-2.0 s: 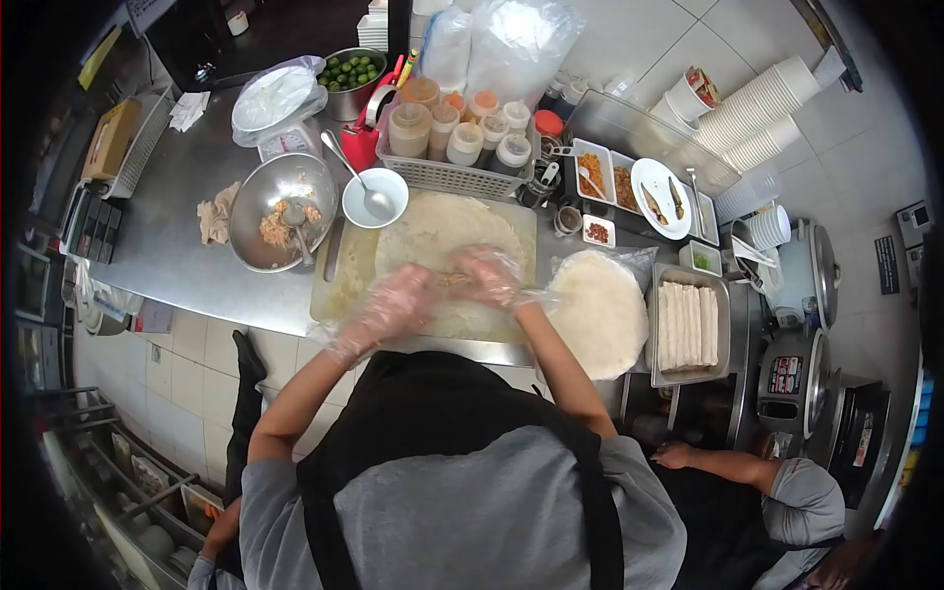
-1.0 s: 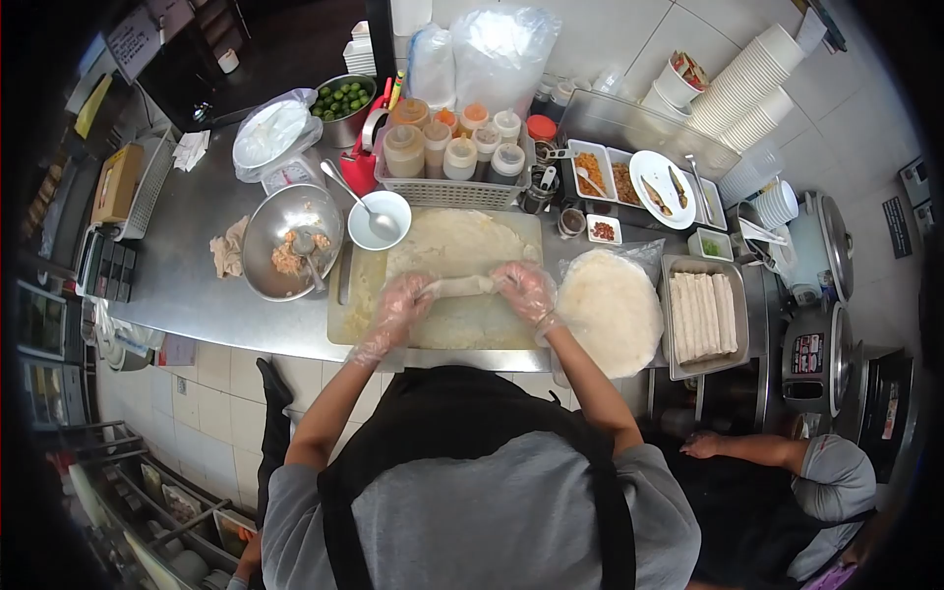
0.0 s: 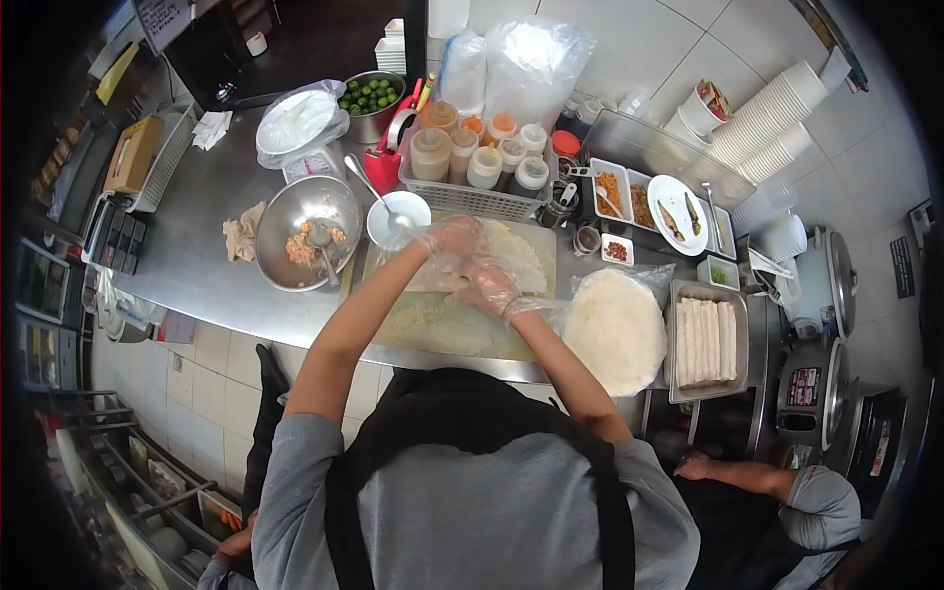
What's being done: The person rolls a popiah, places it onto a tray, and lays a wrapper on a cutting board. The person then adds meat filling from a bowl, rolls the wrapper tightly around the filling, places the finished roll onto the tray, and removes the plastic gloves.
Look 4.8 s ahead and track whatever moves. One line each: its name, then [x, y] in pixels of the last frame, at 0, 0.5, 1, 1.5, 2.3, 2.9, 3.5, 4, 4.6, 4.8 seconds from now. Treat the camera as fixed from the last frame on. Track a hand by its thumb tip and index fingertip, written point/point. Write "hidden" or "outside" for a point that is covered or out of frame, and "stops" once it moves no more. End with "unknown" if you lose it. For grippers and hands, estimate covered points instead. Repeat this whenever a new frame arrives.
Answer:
left hand: [484, 246]/[483, 248] [471, 242]/[474, 236] [451, 305]/[454, 277] [449, 303]/[456, 278] [436, 302]/[438, 280] [439, 296]/[430, 280] [453, 305]/[453, 283] [440, 300]/[438, 282] [437, 280]/[442, 264] [440, 290]/[452, 270]
right hand: [464, 296]/[462, 277] [450, 299]/[450, 278] [475, 298]/[472, 280] [499, 299]/[500, 280] [467, 299]/[469, 279] [449, 302]/[441, 279] [487, 301]/[487, 282] [510, 296]/[508, 281] [507, 271]/[507, 264] [487, 286]/[482, 269]

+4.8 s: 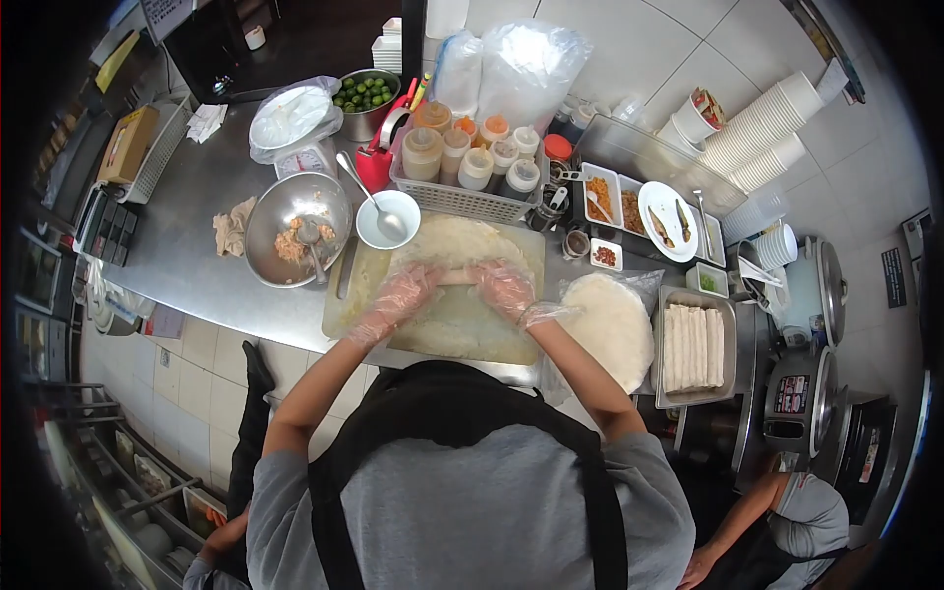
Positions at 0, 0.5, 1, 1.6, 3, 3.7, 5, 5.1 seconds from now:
left hand: [427, 291]/[440, 270] [448, 299]/[447, 272] [492, 292]/[491, 277] [496, 293]/[502, 274] [491, 283]/[494, 264] [485, 293]/[487, 273] stops
right hand: [475, 288]/[470, 271] [408, 238]/[384, 221] [455, 244]/[450, 209] [518, 263]/[515, 249] [501, 297]/[506, 281] [500, 260]/[504, 240] [506, 285]/[496, 265] [505, 275]/[498, 255]

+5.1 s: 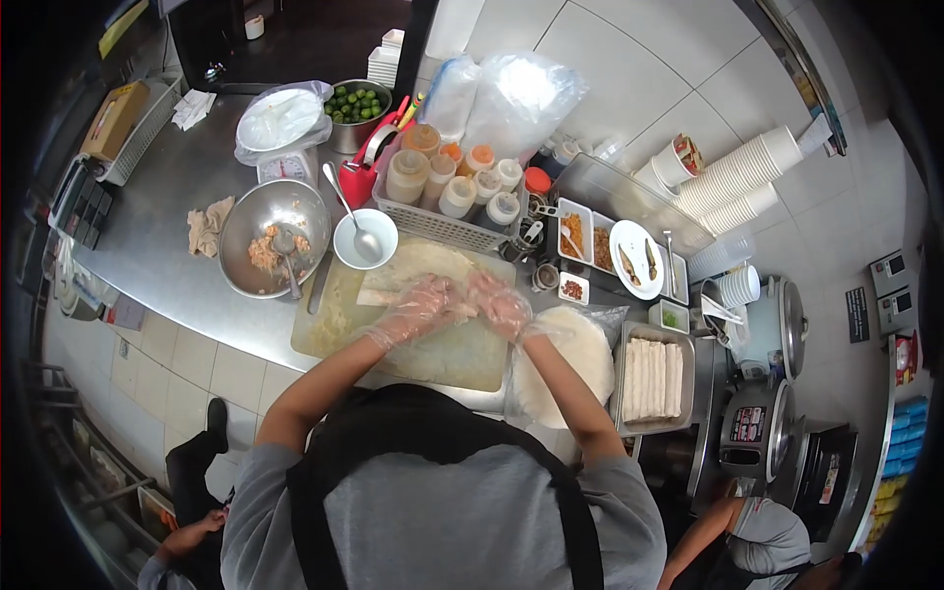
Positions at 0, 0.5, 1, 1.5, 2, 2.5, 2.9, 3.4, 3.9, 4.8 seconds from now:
left hand: [451, 317]/[458, 303] [450, 321]/[457, 302] [372, 274]/[366, 261] [358, 268]/[356, 262] [367, 308]/[371, 297] [371, 305]/[372, 291] [382, 322]/[377, 285] [360, 306]/[365, 300] [396, 316]/[386, 290] [389, 311]/[393, 289]
right hand: [476, 303]/[470, 282] [482, 298]/[479, 289] [463, 317]/[468, 303] [463, 318]/[468, 304] [463, 319]/[469, 304] [465, 317]/[468, 303] [454, 310]/[459, 293] [394, 305]/[385, 292] [401, 285]/[393, 273] [468, 316]/[477, 302]

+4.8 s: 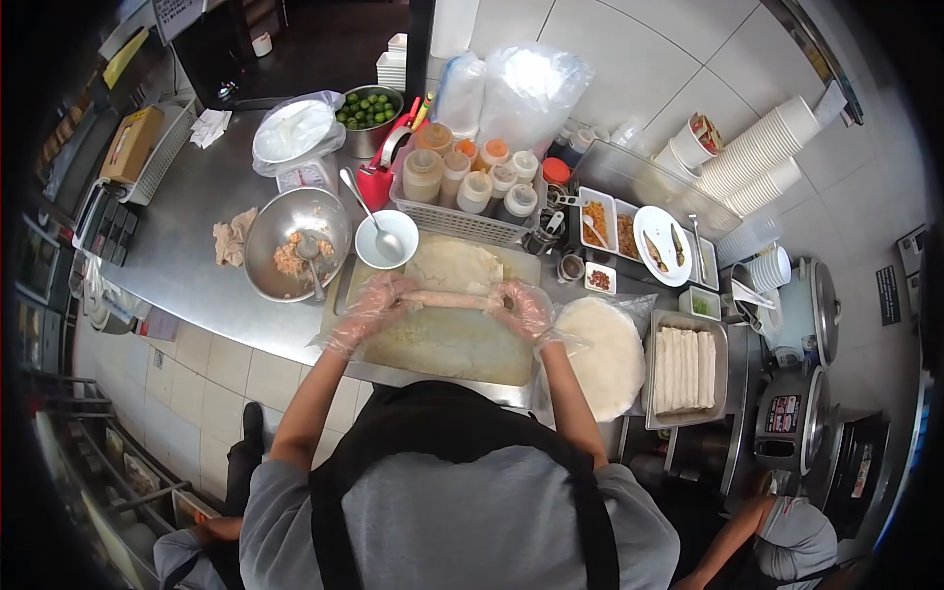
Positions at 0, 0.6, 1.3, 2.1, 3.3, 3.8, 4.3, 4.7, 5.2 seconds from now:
left hand: [412, 309]/[415, 287] [416, 300]/[425, 276] [412, 317]/[421, 293] [402, 309]/[399, 299] [403, 308]/[397, 297] [403, 306]/[396, 297] [403, 308]/[397, 298] [404, 309]/[400, 295] [399, 316]/[408, 298]
right hand: [492, 310]/[500, 295] [484, 295]/[485, 274] [488, 318]/[480, 298] [487, 321]/[489, 312] [456, 316]/[436, 291] [446, 320]/[418, 296] [449, 322]/[421, 293] [502, 323]/[484, 299] [494, 323]/[497, 305]

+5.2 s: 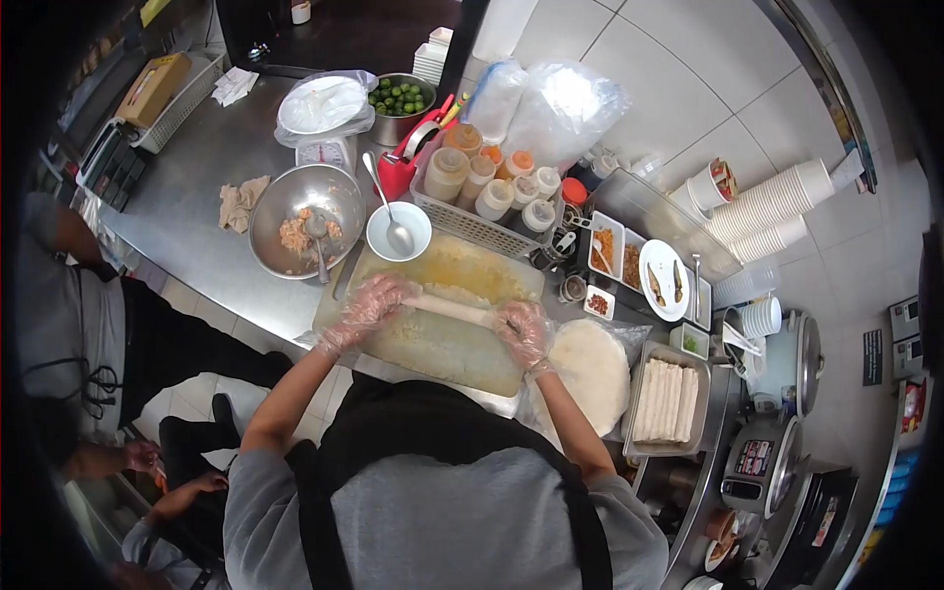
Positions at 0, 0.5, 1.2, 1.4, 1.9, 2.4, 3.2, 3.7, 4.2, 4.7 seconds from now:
popiah roll: [451, 308] [453, 301] [459, 288] [452, 315] [452, 307] [453, 306] [481, 295] [483, 291] [641, 344] [678, 412]
left hand: [401, 311]/[413, 295] [410, 288]/[413, 272] [432, 292]/[451, 270] [429, 319]/[449, 300] [418, 310]/[436, 282] [430, 311]/[434, 270] [503, 314]/[494, 301] [509, 297]/[499, 290] [489, 231]/[483, 195] [430, 240]/[427, 215]
right hand: [493, 332]/[498, 314] [493, 317]/[496, 310] [469, 305]/[475, 277] [466, 336]/[468, 309] [484, 332]/[487, 306] [482, 337]/[478, 306] [514, 311]/[527, 270] [479, 348]/[512, 274] [626, 362]/[648, 343] [688, 399]/[686, 400]

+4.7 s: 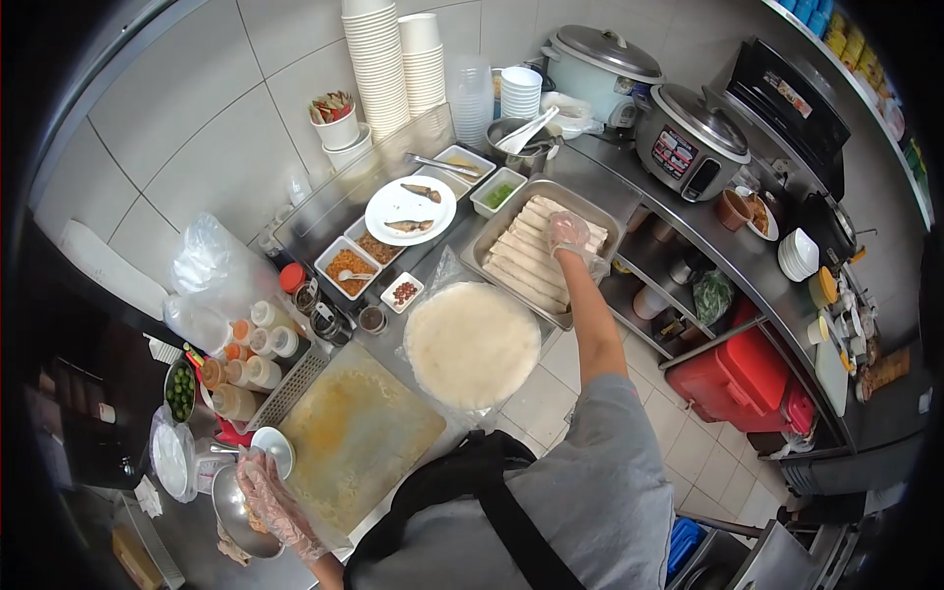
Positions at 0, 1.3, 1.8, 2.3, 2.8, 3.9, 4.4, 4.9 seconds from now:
thin round popiah wrapper: [472, 344] [464, 339] [463, 340] [461, 342] [455, 345] [461, 341] [465, 335] [506, 271]
left hand: [250, 473]/[241, 456] [384, 385]/[413, 383] [425, 371]/[432, 365] [424, 376]/[428, 368] [431, 375]/[435, 370] [443, 382]/[435, 368] [439, 388]/[440, 365] [436, 390]/[431, 368]
right hand: [555, 220]/[557, 222] [462, 381]/[462, 377] [455, 378]/[456, 371] [464, 373]/[470, 374] [447, 383]/[456, 379] [461, 363]/[463, 353] [461, 365]/[457, 345] [505, 210]/[501, 191]

